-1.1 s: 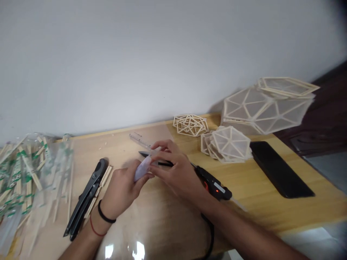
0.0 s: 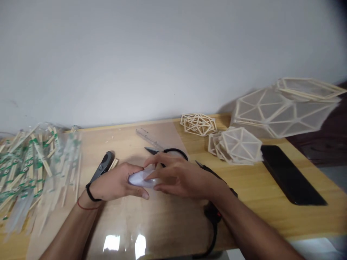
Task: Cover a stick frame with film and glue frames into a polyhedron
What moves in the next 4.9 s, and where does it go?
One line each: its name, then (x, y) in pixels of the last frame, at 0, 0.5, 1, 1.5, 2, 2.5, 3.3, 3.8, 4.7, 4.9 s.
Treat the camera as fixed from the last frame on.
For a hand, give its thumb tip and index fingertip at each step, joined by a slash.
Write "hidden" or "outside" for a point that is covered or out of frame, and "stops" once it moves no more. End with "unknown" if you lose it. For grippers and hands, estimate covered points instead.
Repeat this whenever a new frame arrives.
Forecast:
translucent white plastic film: (143, 178) (143, 180) (142, 177) (143, 173) (149, 166) (153, 165) (146, 166) (147, 164) (146, 156) (147, 154)
left hand: (153, 199)/(148, 190) (153, 201)/(147, 192) (152, 198)/(147, 191) (155, 189)/(151, 182) (152, 171)/(146, 172) (151, 168)/(148, 168) (153, 170)/(147, 171) (155, 171)/(150, 170) (149, 161)/(146, 169) (147, 159)/(143, 167)
right hand: (155, 189)/(143, 183) (154, 187)/(143, 185) (156, 184)/(143, 184) (152, 177)/(145, 178) (152, 166)/(151, 170) (153, 164)/(150, 170) (153, 165)/(153, 170) (152, 165)/(152, 169) (157, 152)/(159, 155) (161, 148)/(166, 153)

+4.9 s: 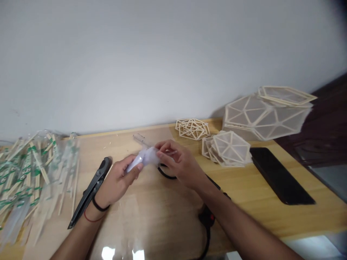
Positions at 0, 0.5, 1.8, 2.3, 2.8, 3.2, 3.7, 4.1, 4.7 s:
translucent white plastic film: (143, 158) (142, 150) (136, 148) (139, 161) (139, 163) (140, 158) (140, 154) (136, 147) (149, 172)
left hand: (143, 164)/(140, 172) (138, 157)/(137, 166) (133, 153)/(134, 158) (136, 168)/(142, 169) (141, 171)/(145, 173) (140, 164)/(147, 166) (148, 165)/(146, 172) (139, 158)/(140, 163) (150, 183)/(144, 186)
right hand: (156, 152)/(161, 157) (160, 147)/(168, 149) (158, 156)/(166, 162) (154, 170)/(158, 172) (151, 161)/(153, 163) (151, 159)/(153, 160) (150, 158)/(150, 169) (160, 147)/(159, 157) (157, 164)/(140, 163)

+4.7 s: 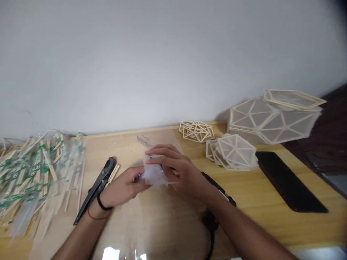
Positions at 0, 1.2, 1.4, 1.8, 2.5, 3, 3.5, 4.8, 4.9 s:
translucent white plastic film: (153, 172) (147, 185) (150, 171) (154, 168) (152, 168) (154, 168) (142, 156) (142, 163) (143, 165)
left hand: (154, 183)/(147, 186) (137, 186)/(143, 193) (141, 172)/(151, 178) (151, 166)/(148, 168) (146, 163)/(147, 159) (150, 167)/(149, 168) (138, 152)/(135, 163) (145, 161)/(135, 173) (148, 165)/(139, 176)
right hand: (161, 164)/(145, 163) (156, 172)/(162, 177) (156, 165)/(161, 172) (153, 164)/(159, 158) (157, 164)/(149, 160) (154, 166)/(154, 167) (152, 162)/(153, 170) (151, 171)/(152, 173) (152, 170)/(153, 173)

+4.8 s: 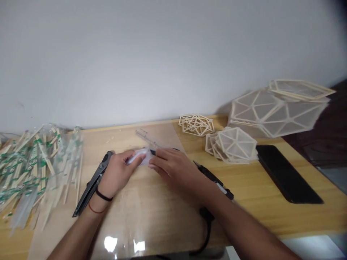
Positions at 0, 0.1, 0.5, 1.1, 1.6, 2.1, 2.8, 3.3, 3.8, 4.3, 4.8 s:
translucent white plastic film: (140, 157) (141, 159) (146, 170) (149, 173) (151, 174) (151, 174) (154, 175) (161, 175) (149, 159) (147, 154) (142, 152)
left hand: (143, 155)/(133, 167) (146, 158)/(137, 169) (153, 166)/(142, 178) (154, 173)/(149, 180) (156, 174)/(151, 180) (152, 170)/(151, 178) (153, 174)/(153, 177) (152, 174)/(164, 168) (142, 160)/(145, 157) (142, 154)/(145, 152) (140, 152)/(139, 152)
right hand: (149, 164)/(151, 166) (150, 163)/(152, 167) (151, 165)/(148, 169) (150, 167)/(155, 169) (152, 164)/(162, 167) (153, 163)/(160, 166) (153, 163)/(165, 164) (154, 162)/(161, 163) (155, 157)/(149, 157) (152, 158)/(154, 154) (152, 163)/(149, 147)

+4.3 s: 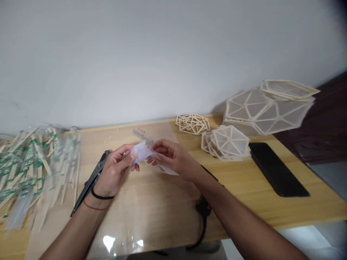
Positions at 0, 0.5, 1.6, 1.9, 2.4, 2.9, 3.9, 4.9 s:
translucent white plastic film: (144, 152) (139, 151) (144, 162) (146, 163) (151, 167) (151, 168) (146, 157) (149, 168)
left hand: (139, 153)/(142, 151) (137, 150)/(137, 151) (146, 164)/(151, 159) (146, 164)/(154, 159) (152, 166)/(159, 162) (157, 170)/(157, 165) (143, 157)/(145, 164) (146, 163)/(149, 172)
right hand: (149, 156)/(151, 153) (150, 161)/(146, 145) (152, 155)/(150, 160) (151, 154)/(154, 159) (154, 148)/(159, 158) (153, 149)/(157, 158) (164, 150)/(161, 146) (151, 154)/(146, 161)

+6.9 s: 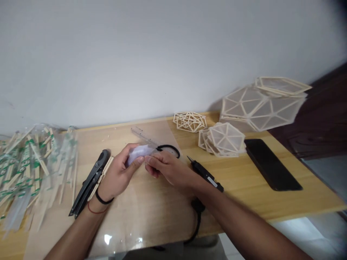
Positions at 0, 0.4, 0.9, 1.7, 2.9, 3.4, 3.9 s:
left hand: (144, 156)/(145, 147) (142, 155)/(144, 146) (140, 154)/(140, 152) (140, 154)/(142, 152) (138, 151)/(142, 146) (144, 157)/(144, 146) (144, 156)/(138, 150)
right hand: (143, 159)/(152, 175) (142, 156)/(149, 174) (140, 159)/(142, 158) (141, 158)/(144, 155) (143, 160)/(145, 142) (142, 162)/(150, 151) (141, 159)/(150, 149)

